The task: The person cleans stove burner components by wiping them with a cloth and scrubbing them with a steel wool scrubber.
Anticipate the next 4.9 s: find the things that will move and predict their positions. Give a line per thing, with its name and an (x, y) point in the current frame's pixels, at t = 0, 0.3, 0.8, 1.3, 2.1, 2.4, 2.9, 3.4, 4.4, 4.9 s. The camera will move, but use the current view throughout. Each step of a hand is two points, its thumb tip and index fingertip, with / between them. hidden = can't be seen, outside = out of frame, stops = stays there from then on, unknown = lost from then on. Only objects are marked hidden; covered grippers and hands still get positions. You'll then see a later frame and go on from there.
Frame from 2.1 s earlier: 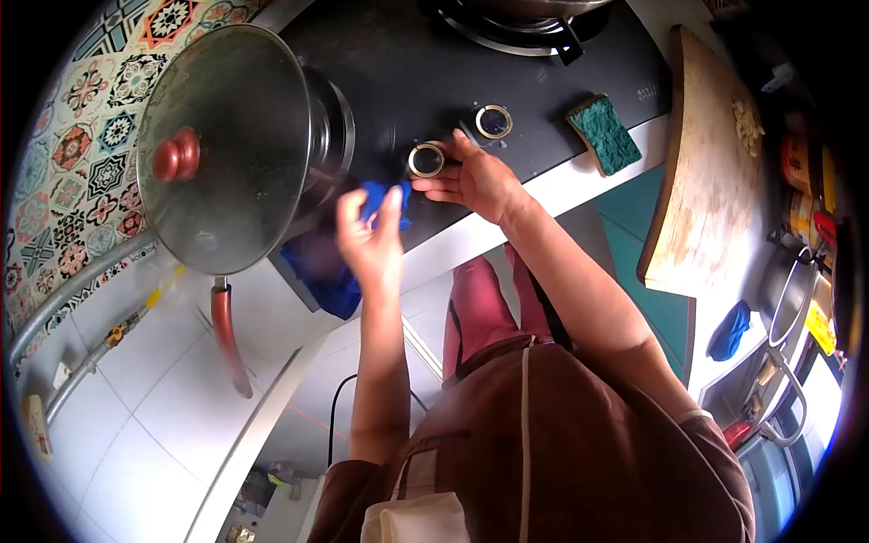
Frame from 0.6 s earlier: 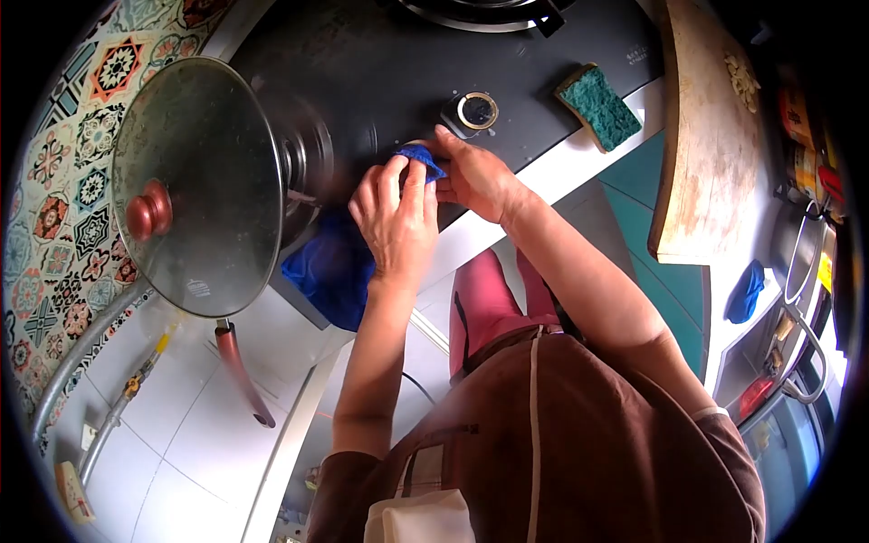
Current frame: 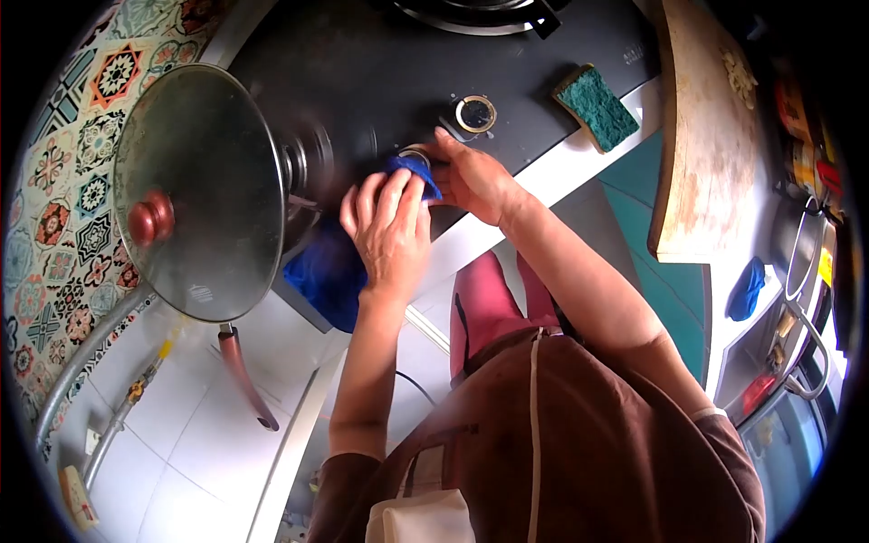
blue cloth: (334, 265) (337, 264) (327, 262) (340, 260) (324, 265) (339, 261) (331, 266) (341, 261) (367, 220) (363, 222)
left hand: (421, 199)/(415, 175) (427, 191)/(418, 168) (405, 213)/(404, 187) (426, 194)/(422, 171) (406, 193)/(408, 173) (430, 198)/(427, 177) (409, 198)/(406, 182) (419, 190)/(411, 169) (344, 226)/(351, 206) (346, 231)/(346, 209)

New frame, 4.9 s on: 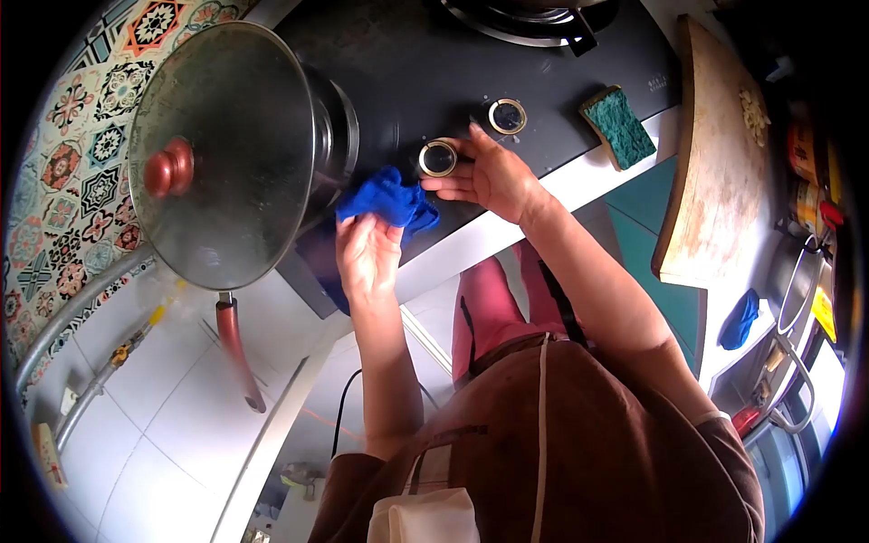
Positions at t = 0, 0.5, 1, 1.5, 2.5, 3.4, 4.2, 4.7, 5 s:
blue cloth: (384, 206) (355, 248) (343, 254) (339, 248) (404, 244) (519, 263) (487, 227) (493, 213) (489, 219)
left hand: (366, 213)/(369, 191) (443, 151)/(426, 137) (387, 216)/(377, 205) (393, 212)/(387, 202) (484, 215)/(488, 177) (489, 225)/(496, 222) (448, 175)/(440, 136) (451, 176)/(463, 146) (438, 176)/(429, 141)
right hand: (475, 123)/(435, 147) (472, 123)/(438, 148) (476, 121)/(434, 147) (475, 121)/(434, 145) (577, 239)/(556, 244) (532, 259)/(524, 213) (503, 196)/(498, 165) stops

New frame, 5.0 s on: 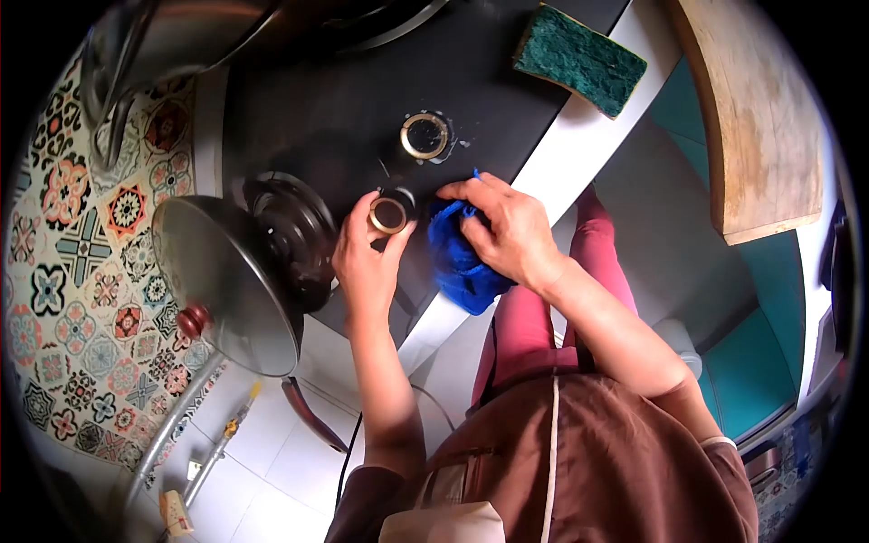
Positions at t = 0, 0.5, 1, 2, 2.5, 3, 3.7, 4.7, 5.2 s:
blue cloth: (462, 258) (462, 271) (408, 302) (435, 267) (502, 160) (595, 148) (426, 158) (454, 137) (424, 155)
green and yellow scouring sponge: (580, 61) (580, 61) (580, 61) (580, 61) (552, 38) outside stops
left hand: (406, 223)/(377, 194) (415, 276)/(406, 253) (388, 292)/(377, 278) (412, 266)/(409, 240) (534, 174)/(478, 164) (623, 170)/(556, 107) (396, 146)/(413, 113) (396, 148)/(413, 112) (399, 142)/(419, 109)
right hand: (468, 217)/(450, 193) (465, 235)/(448, 221) (475, 213)/(424, 189) (589, 191)/(565, 172) (604, 86)/(551, 43) (576, 126)/(551, 72) (418, 160)/(394, 114) (451, 122)/(432, 99) (424, 149)/(411, 139)

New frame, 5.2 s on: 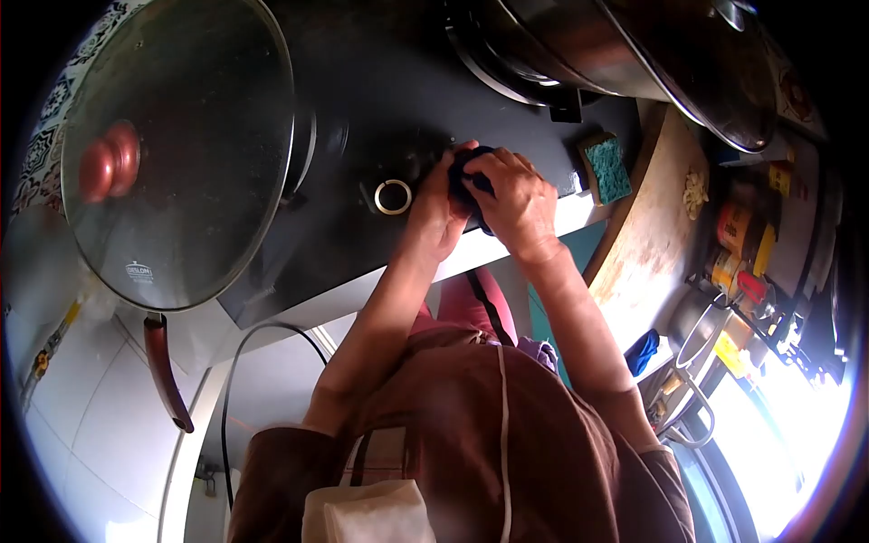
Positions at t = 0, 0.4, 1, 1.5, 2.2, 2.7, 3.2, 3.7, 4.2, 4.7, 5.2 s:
blue cloth: (474, 183) (475, 182) (469, 178) (466, 156) (474, 173) (471, 173) (465, 171) (484, 186) (478, 171) (476, 201) (522, 258)
right hand: (476, 179)/(478, 168) (484, 180)/(486, 168) (474, 184)/(477, 172) (472, 160)/(478, 151) (484, 161)/(499, 152) (475, 161)/(484, 150) (470, 170)/(475, 160) (487, 173)/(491, 163) (485, 161)/(491, 151) (467, 187)/(475, 177) (540, 237)/(520, 220)

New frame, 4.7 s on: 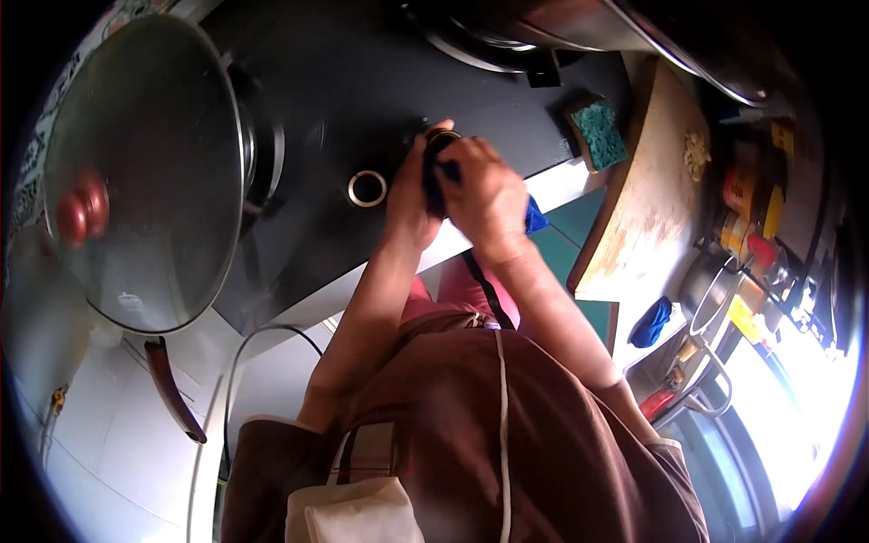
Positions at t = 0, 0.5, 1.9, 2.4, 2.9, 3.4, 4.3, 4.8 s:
blue cloth: (455, 183) (512, 238) (513, 274) (499, 224) (487, 213) (476, 207) (477, 203) (486, 207)
left hand: (418, 136)/(448, 125) (420, 137)/(440, 119) (449, 219)/(438, 182) (466, 153)/(445, 127) (438, 134)/(446, 128) (437, 140)/(443, 125) (444, 156)/(442, 126) (445, 136)/(447, 124)
right hand: (443, 169)/(451, 157) (530, 214)/(506, 197) (528, 246)/(514, 234) (499, 188)/(493, 156) (467, 166)/(466, 140) (467, 151)/(467, 144) (458, 141)/(464, 139) (464, 153)/(464, 142)

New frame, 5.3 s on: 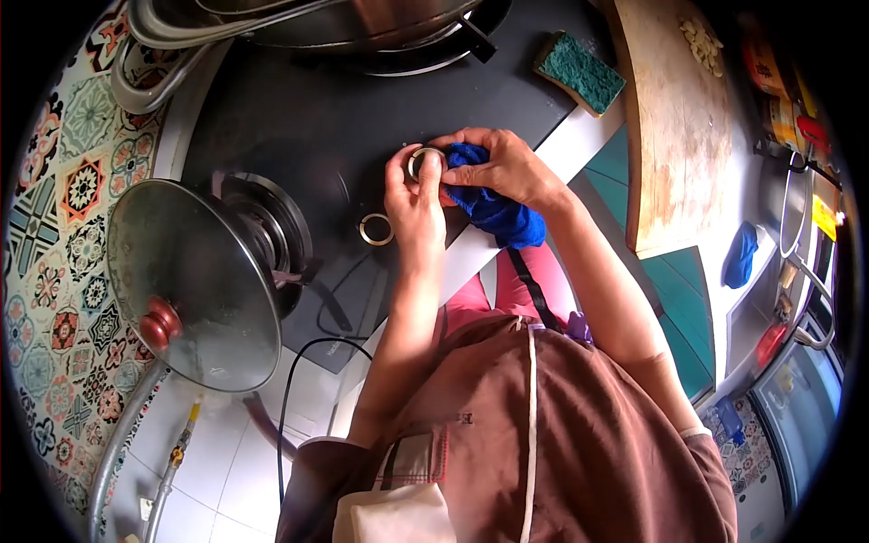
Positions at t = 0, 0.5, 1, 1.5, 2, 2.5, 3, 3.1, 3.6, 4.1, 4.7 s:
blue cloth: (492, 204) (491, 205) (493, 204) (491, 206) (493, 205) (493, 205) (492, 207) (493, 207) (495, 205) (492, 210) (475, 217)
left hand: (424, 153)/(421, 145) (427, 163)/(417, 145) (420, 174)/(411, 150) (415, 166)/(408, 152) (419, 175)/(413, 154) (420, 175)/(410, 155) (423, 175)/(414, 155) (421, 171)/(413, 154) (401, 178)/(396, 148) (424, 173)/(423, 143) (425, 180)/(435, 144)

